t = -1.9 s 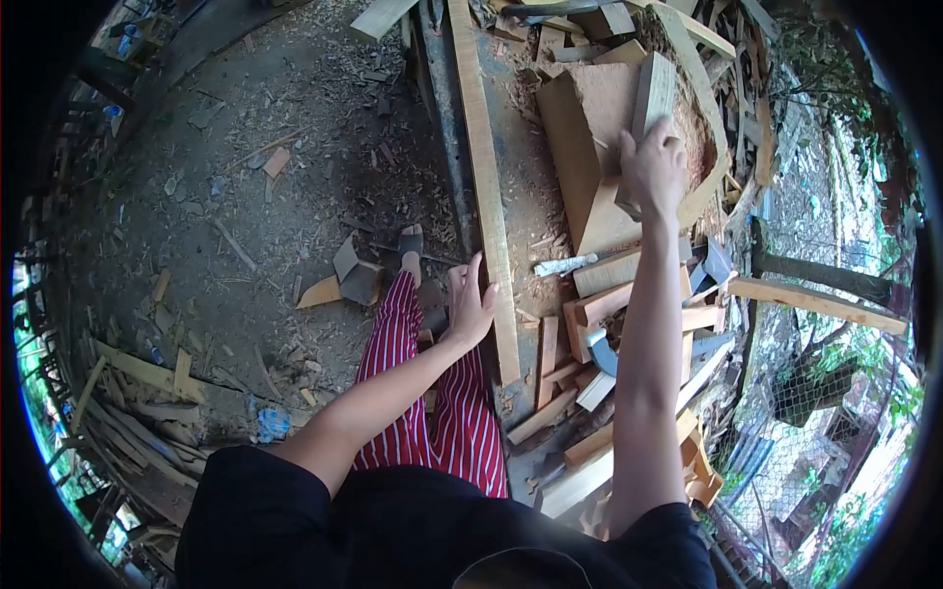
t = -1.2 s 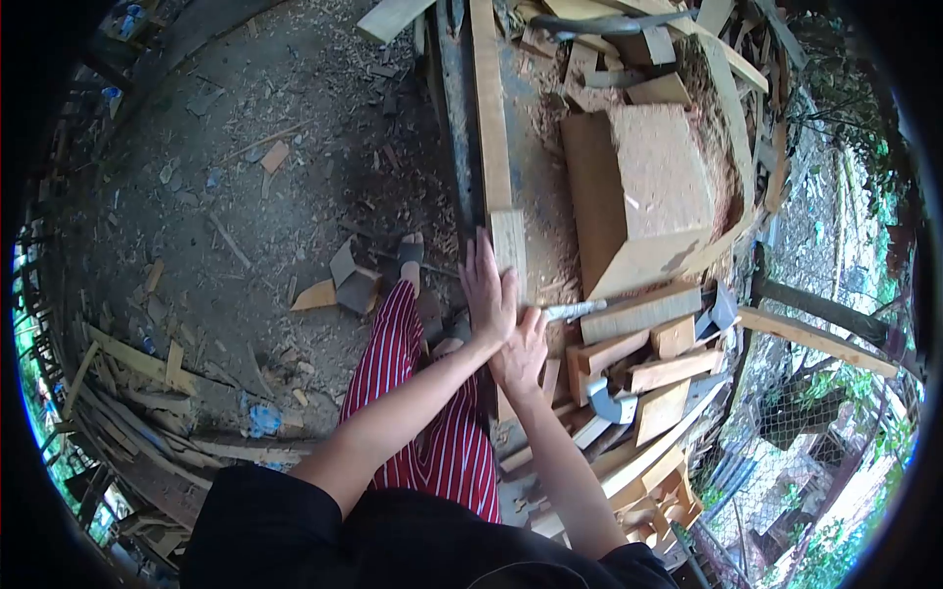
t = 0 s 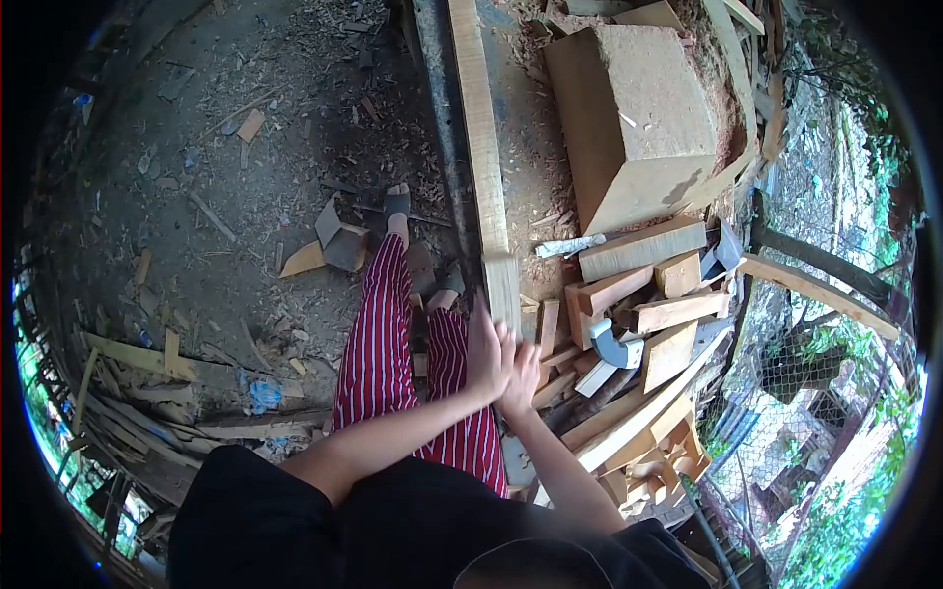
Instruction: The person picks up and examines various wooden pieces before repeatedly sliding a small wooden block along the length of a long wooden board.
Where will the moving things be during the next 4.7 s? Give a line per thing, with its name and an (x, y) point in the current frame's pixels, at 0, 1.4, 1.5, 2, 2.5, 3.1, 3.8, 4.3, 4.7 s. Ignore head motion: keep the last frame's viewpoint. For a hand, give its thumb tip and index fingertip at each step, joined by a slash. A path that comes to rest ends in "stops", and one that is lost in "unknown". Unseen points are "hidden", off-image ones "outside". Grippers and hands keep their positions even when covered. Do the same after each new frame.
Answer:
small grayish wooden block: (505, 314) (502, 287) (499, 218) outside (488, 151) (471, 15) (494, 181) (475, 66) outside
left hand: (512, 333)/(478, 296) (508, 312)/(474, 273) (505, 241)/(468, 197) outside (487, 161)/(456, 122) (475, 28)/outside (497, 202)/(466, 156) (476, 81)/(440, 45) outside
right hand: (491, 361)/(502, 329) (488, 342)/(501, 309) (482, 277)/(499, 243) outside (476, 221)/(493, 179) (461, 70)/(470, 37) (485, 246)/(493, 207) (467, 131)/(476, 95) outside

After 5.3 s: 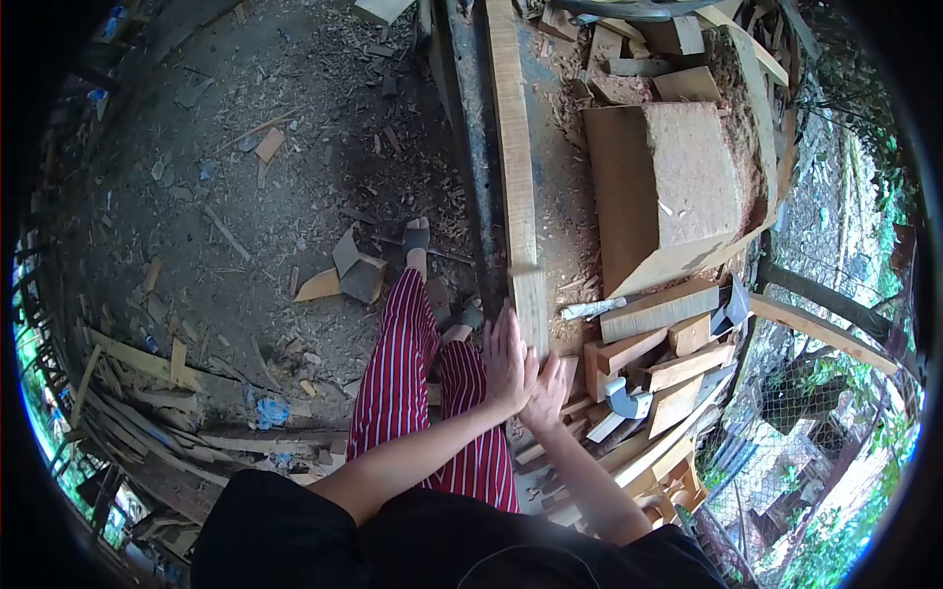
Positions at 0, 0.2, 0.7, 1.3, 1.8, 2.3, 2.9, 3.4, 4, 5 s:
small grayish wooden block: (532, 324) (528, 204) (520, 18) (526, 340) (518, 38) (525, 150) (526, 193) (522, 19) (695, 207) (715, 199)
long narrow wooden board: (519, 199) (519, 199) (519, 199) (519, 199) (519, 199) (519, 199) (519, 199) (519, 199) (516, 216) (534, 228)
left hand: (533, 352)/(508, 310) (530, 228)/(498, 178) outside (528, 366)/(505, 324) (512, 38)/(480, 3) (527, 168)/(498, 119) (527, 212)/(495, 159) (514, 8)/outside (532, 341)/(491, 299) (544, 399)/(529, 365)
right hand: (513, 378)/(526, 347) (512, 266)/(524, 229) (502, 45)/(509, 25) (510, 392)/(521, 362) (497, 82)/(503, 57) (510, 212)/(521, 175) (511, 251)/(521, 212) (504, 51)/(508, 32) (662, 275)/(703, 239) (529, 433)/(563, 408)

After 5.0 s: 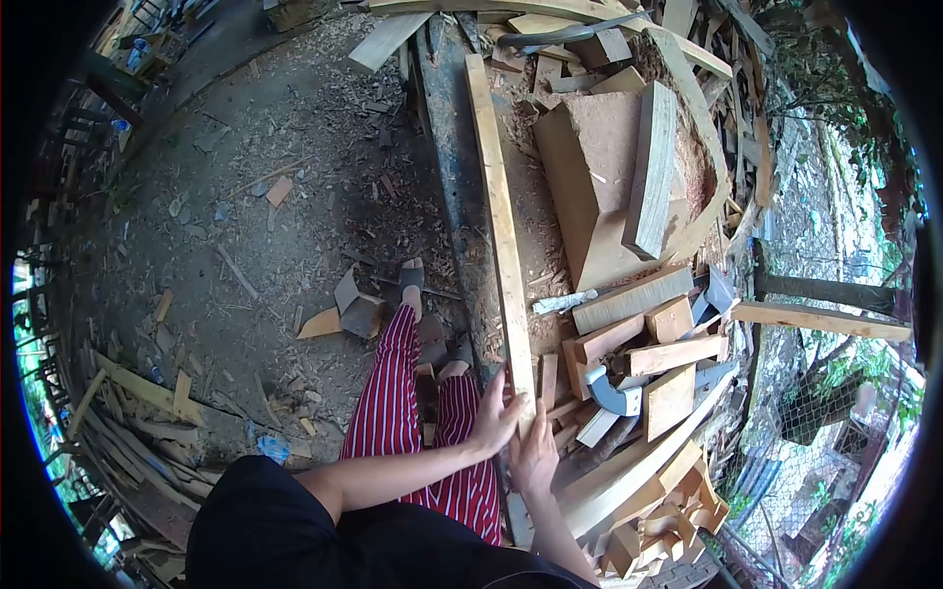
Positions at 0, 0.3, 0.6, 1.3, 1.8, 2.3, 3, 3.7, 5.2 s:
small grayish wooden block: (651, 169) (651, 169) (651, 169) (581, 244) (489, 225) (471, 68) (500, 341) (471, 55) (472, 71)
long narrow wooden board: (504, 236) (478, 184) (485, 203) (487, 219) stops
left hand: (523, 393)/(507, 361) (494, 314)/(474, 284) (497, 311)/(473, 271) (486, 301)/(463, 269) (481, 225)/(458, 197) (460, 47)/(444, 38) (493, 352)/(474, 316) (455, 38)/(440, 31) (459, 56)/(444, 42)
right hand: (511, 430)/(543, 400) (483, 361)/(510, 327) (490, 352)/(513, 326) (565, 290)/(582, 250) (477, 284)/(491, 238) (454, 88)/(464, 51) (490, 392)/(499, 358) (452, 72)/(457, 37) (460, 93)/(464, 56)

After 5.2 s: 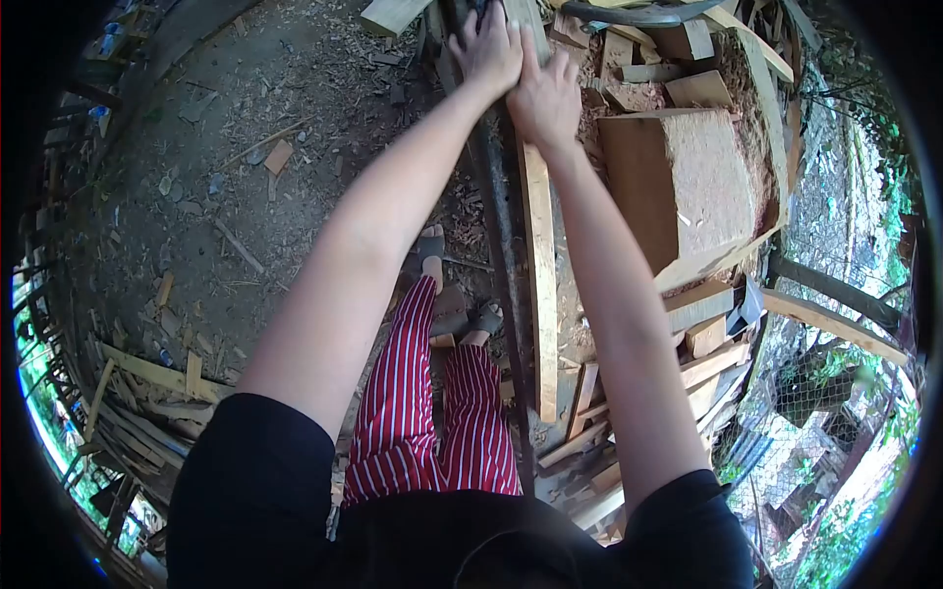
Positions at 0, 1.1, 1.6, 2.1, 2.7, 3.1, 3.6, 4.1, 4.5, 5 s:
small grayish wooden block: (530, 44) (530, 18) (544, 269) (542, 120) (551, 171) (653, 308) (742, 189) (742, 189) (742, 189) (736, 200)
left hand: (517, 25)/(494, 3) outside (538, 285)/(515, 240) (530, 128)/(506, 84) (542, 179)/(518, 135) (557, 363)/(526, 322) (554, 345)/(525, 321) (567, 357)/(548, 326) (544, 325)/(519, 293) (541, 326)/(515, 289)
right hand: (520, 75)/(528, 28) (510, 31)/outside (529, 328)/(546, 284) (528, 181)/(541, 126) (540, 231)/(553, 178) (624, 353)/(656, 332) (614, 350)/(634, 321) (552, 415)/(587, 382) (536, 384)/(564, 350) (725, 205)/(755, 180)

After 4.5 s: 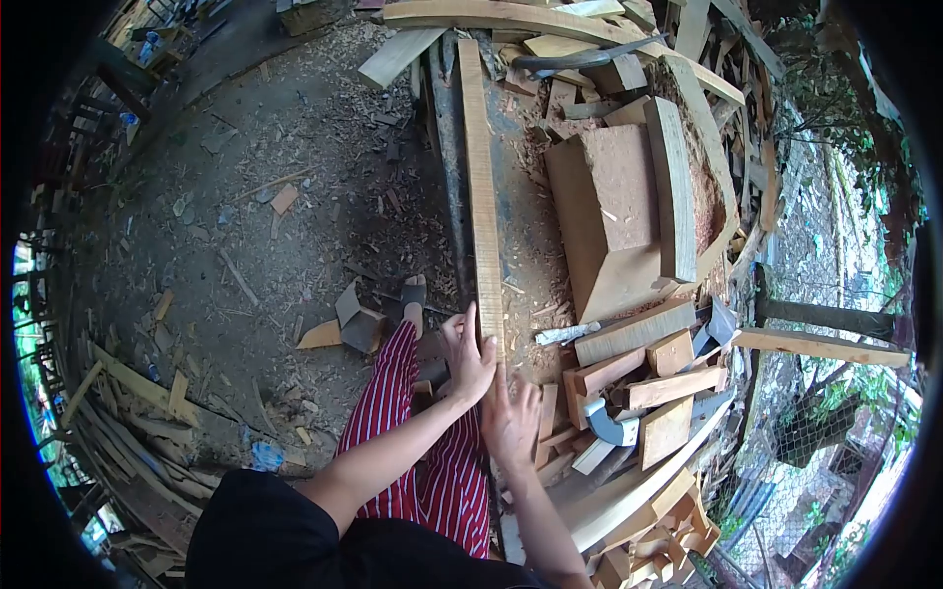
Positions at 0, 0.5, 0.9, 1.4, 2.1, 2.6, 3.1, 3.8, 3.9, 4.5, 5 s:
small grayish wooden block: (673, 187) (664, 195) (489, 360) (486, 177) (486, 221) (498, 328) (482, 69) (497, 360) (499, 350) (477, 58) (494, 305)
left hand: (495, 339)/(470, 305) (493, 339)/(466, 301) (495, 371)/(463, 334) (489, 172)/(454, 142) (494, 228)/(460, 193) (506, 345)/(470, 307) (479, 61)/(454, 47) (502, 373)/(471, 334) (503, 364)/(472, 324) (472, 50)/(450, 38) (498, 318)/(468, 278)
right hand: (489, 397)/(514, 360) (652, 200)/(679, 174) (478, 408)/(493, 375) (474, 226)/(489, 189) (475, 268)/(490, 233) (484, 376)/(504, 344) (465, 95)/(479, 73) (481, 400)/(501, 371) (481, 392)/(499, 361) (460, 81)/(468, 53) (479, 351)/(497, 316)

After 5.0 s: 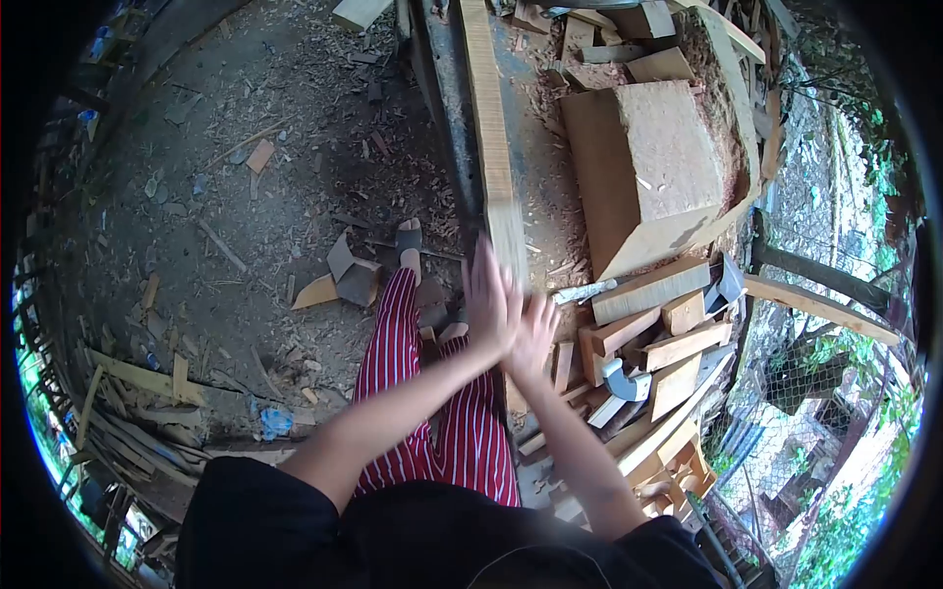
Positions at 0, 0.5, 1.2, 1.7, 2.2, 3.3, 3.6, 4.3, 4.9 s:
small grayish wooden block: (510, 268) (503, 214) (500, 129) (517, 310) (483, 10) (494, 130) (481, 2) (506, 319) outside
left hand: (517, 284)/(483, 242) (510, 232)/(471, 184) (506, 139)/(467, 98) (519, 328)/(489, 287) (480, 4)/outside (498, 138)/(460, 97) outside (513, 339)/(482, 298) outside
right hand: (497, 318)/(513, 279) (487, 269)/(507, 227) (489, 187)/(506, 141) (501, 356)/(514, 326) (462, 41)/(473, 13) (478, 183)/(493, 140) (463, 26)/(477, 6) (497, 366)/(509, 335) (461, 33)/(470, 15)

